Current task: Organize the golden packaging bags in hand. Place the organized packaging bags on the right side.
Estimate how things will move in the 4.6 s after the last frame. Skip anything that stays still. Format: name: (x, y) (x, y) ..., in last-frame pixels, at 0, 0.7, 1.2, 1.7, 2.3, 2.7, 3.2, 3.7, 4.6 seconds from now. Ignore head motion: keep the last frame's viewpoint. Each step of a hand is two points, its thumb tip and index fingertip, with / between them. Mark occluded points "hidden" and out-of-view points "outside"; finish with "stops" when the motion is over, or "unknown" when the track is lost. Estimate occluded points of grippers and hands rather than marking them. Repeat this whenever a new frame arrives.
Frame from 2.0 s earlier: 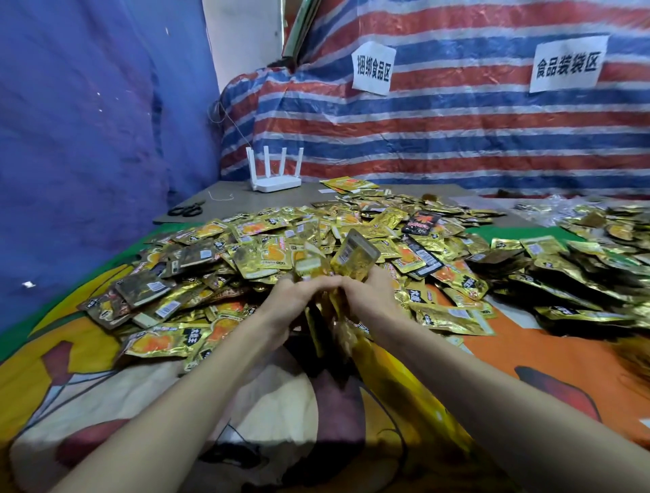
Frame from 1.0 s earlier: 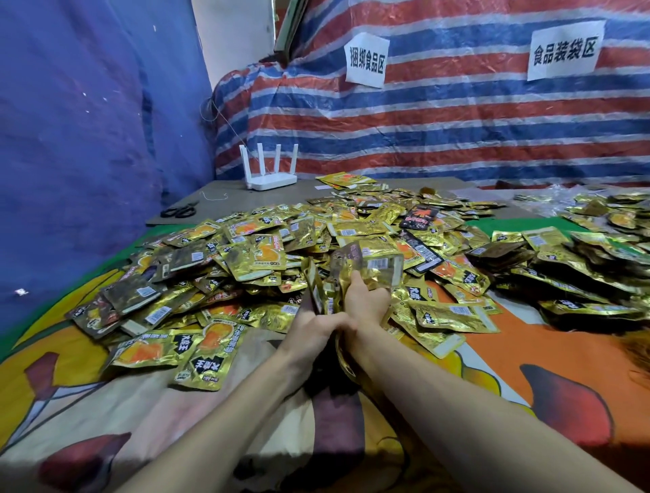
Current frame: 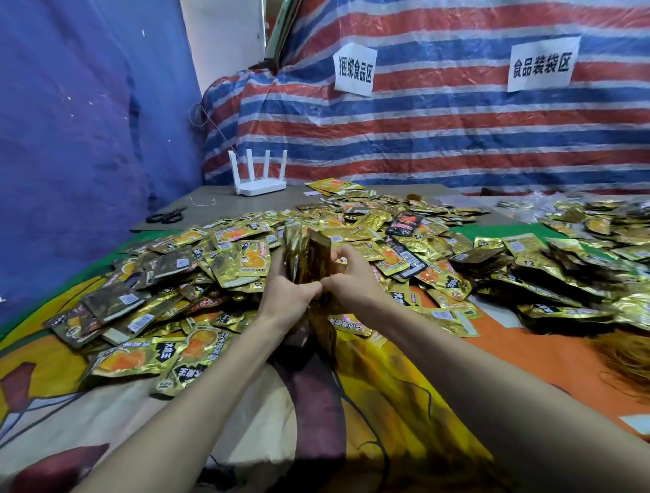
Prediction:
stack of golden snack packets: (310, 269) (338, 269) (348, 295) (347, 298) (347, 294) (343, 306) (346, 307) (337, 305) (344, 317)
thin yellow rubber band: hidden hidden hidden hidden hidden hidden hidden (620, 352) (374, 294)
left hand: (324, 288)/(306, 253) (359, 303)/(344, 262) (366, 335)/(350, 279) (365, 328)/(351, 283) (366, 313)/(362, 287) (374, 319)/(371, 304) (374, 324)/(373, 305) (367, 322)/(366, 296) (361, 330)/(375, 330)
right hand: (322, 288)/(323, 266) (305, 283)/(324, 234) (313, 307)/(342, 239) (321, 304)/(331, 259) (335, 286)/(336, 241) (421, 283)/(418, 281) (637, 378)/(647, 373) (631, 349)/(642, 349) (378, 288)/(383, 302)

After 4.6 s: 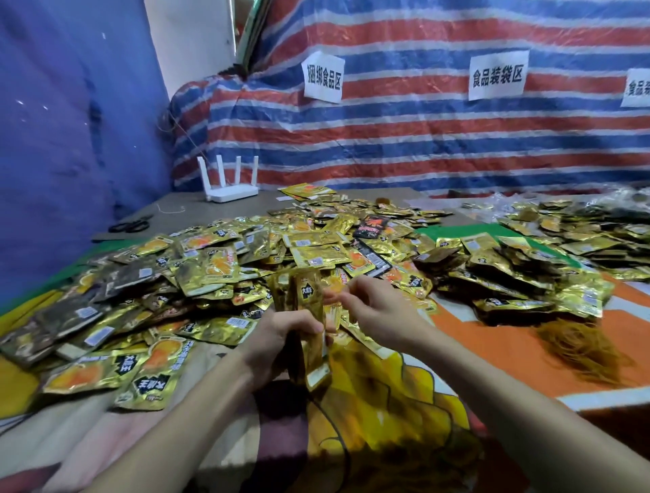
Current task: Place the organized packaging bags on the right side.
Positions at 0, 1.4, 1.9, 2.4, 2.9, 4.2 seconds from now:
stack of golden snack packets: (304, 320) (267, 324) (272, 326) (242, 307) (247, 302) (258, 315)
thin yellow rubber band: (334, 296) (299, 314) (299, 298) (269, 308) (258, 301) (261, 315)
left hand: (320, 331)/(334, 331) (282, 321)/(301, 299) (292, 328)/(303, 316) (254, 285)/(258, 276) (262, 285)/(282, 268) (250, 274)/(263, 281)
right hand: (338, 291)/(343, 304) (313, 302)/(318, 310) (306, 290)/(300, 270) (243, 336)/(270, 274) (248, 328)/(261, 287) (273, 331)/(261, 308)

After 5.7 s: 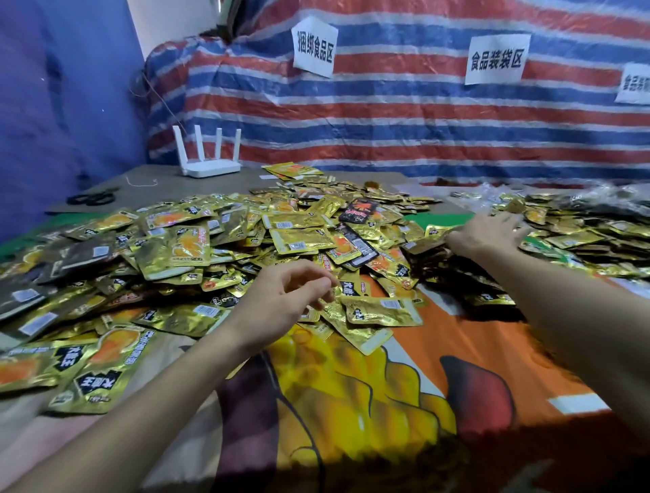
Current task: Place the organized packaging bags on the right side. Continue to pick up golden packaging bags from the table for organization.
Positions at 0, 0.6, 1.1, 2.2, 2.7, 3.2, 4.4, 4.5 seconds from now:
stack of golden snack packets: hidden hidden hidden (372, 269) (353, 285) (338, 276) (278, 299) (279, 294)
left hand: (324, 281)/(336, 286) (286, 318)/(260, 267) (267, 339)/(263, 280) (261, 333)/(294, 299) (264, 338)/(290, 280) (191, 329)/(224, 276) (205, 308)/(232, 291) (205, 290)/(217, 290)
right hand: (454, 239)/(488, 226) (329, 314)/(337, 245) (329, 324)/(326, 278) (372, 268)/(358, 243) (349, 287)/(362, 252) (339, 273)/(347, 274) (336, 299)/(336, 282) (341, 292)/(341, 285)

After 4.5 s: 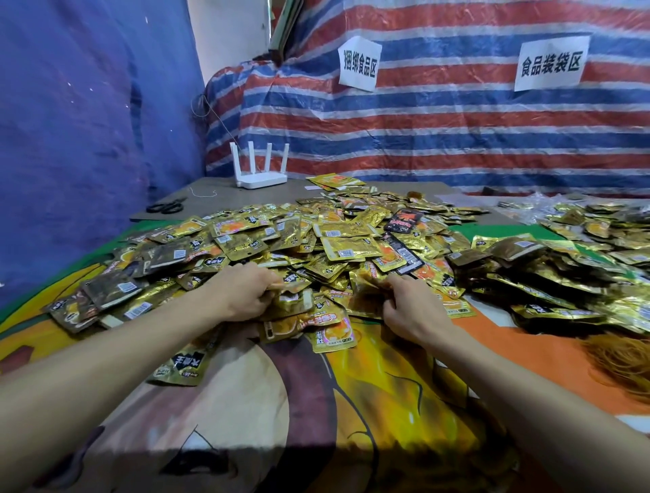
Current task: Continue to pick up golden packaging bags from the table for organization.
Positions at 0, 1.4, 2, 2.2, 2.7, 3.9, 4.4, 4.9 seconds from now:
stack of golden snack packets: (330, 297) (278, 300) (280, 300) (281, 298) (275, 299) (310, 300) (344, 319) (367, 326)
left hand: (267, 289)/(276, 290) (305, 324)/(284, 291) (298, 331)/(285, 267) (302, 332)/(282, 262) (300, 307)/(270, 250) (340, 300)/(323, 252) (373, 335)/(368, 312) (395, 335)/(401, 299)
right hand: (387, 297)/(387, 291) (289, 271)/(279, 273) (272, 265)/(268, 265) (269, 264)/(274, 257) (281, 277)/(280, 275) (347, 338)/(350, 337) (442, 298)/(443, 302) (561, 327)/(560, 324)

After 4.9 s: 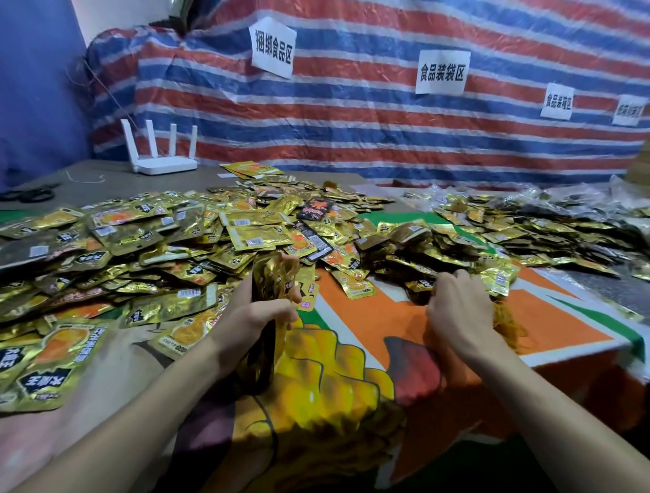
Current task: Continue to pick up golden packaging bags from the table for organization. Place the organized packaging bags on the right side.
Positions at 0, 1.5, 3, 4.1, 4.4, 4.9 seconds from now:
stack of golden snack packets: (268, 313) (213, 318) (206, 318) (207, 327) (210, 327) (171, 291)
thin yellow rubber band: hidden (246, 290) (257, 288) (260, 286) (268, 282) (233, 308)
left hand: (295, 319)/(303, 283) (233, 303)/(252, 299) (220, 303)/(259, 292) (229, 310)/(248, 308) (234, 318)/(251, 314) (177, 263)/(188, 258)
right hand: (441, 297)/(441, 295) (253, 285)/(256, 289) (261, 287)/(263, 292) (269, 280)/(259, 256) (278, 268)/(271, 254) (221, 318)/(233, 285)

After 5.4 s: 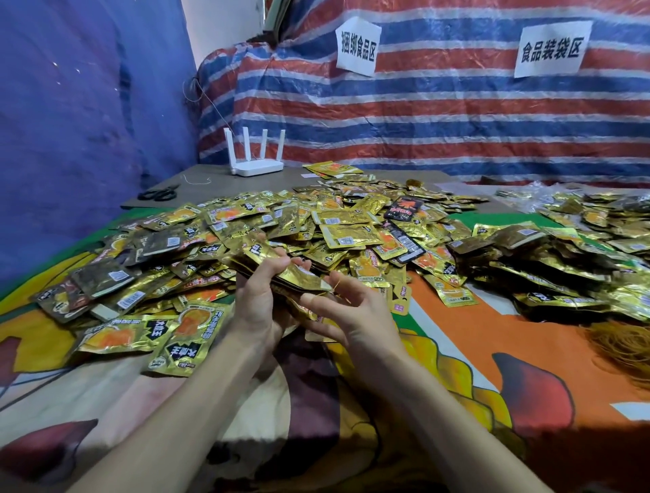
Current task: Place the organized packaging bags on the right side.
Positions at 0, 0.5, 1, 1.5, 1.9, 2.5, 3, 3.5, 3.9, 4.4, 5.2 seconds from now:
stack of golden snack packets: (284, 281) (290, 280) (290, 277) (300, 276) (311, 282) (326, 289) (314, 292) (329, 303) (336, 291) (405, 261) (534, 231)
thin yellow rubber band: (329, 295) (308, 284) (295, 279) (303, 277) hidden hidden hidden hidden hidden hidden hidden
left hand: (291, 256)/(290, 252) (304, 262)/(308, 253) (286, 250)/(300, 253) (299, 253)/(320, 254) (318, 266)/(342, 271) (323, 266)/(353, 276) (326, 257)/(323, 241) (340, 310)/(342, 292) (352, 311)/(336, 257) (432, 273)/(388, 201) (499, 271)/(507, 246)
right hand: (299, 300)/(322, 274) (295, 304)/(301, 270) (277, 305)/(308, 269) (285, 304)/(312, 271) (309, 305)/(317, 295) (310, 295)/(315, 276) (304, 347)/(311, 280) (320, 348)/(313, 301) (326, 342)/(325, 282) (401, 318)/(411, 262) (526, 229)/(553, 219)

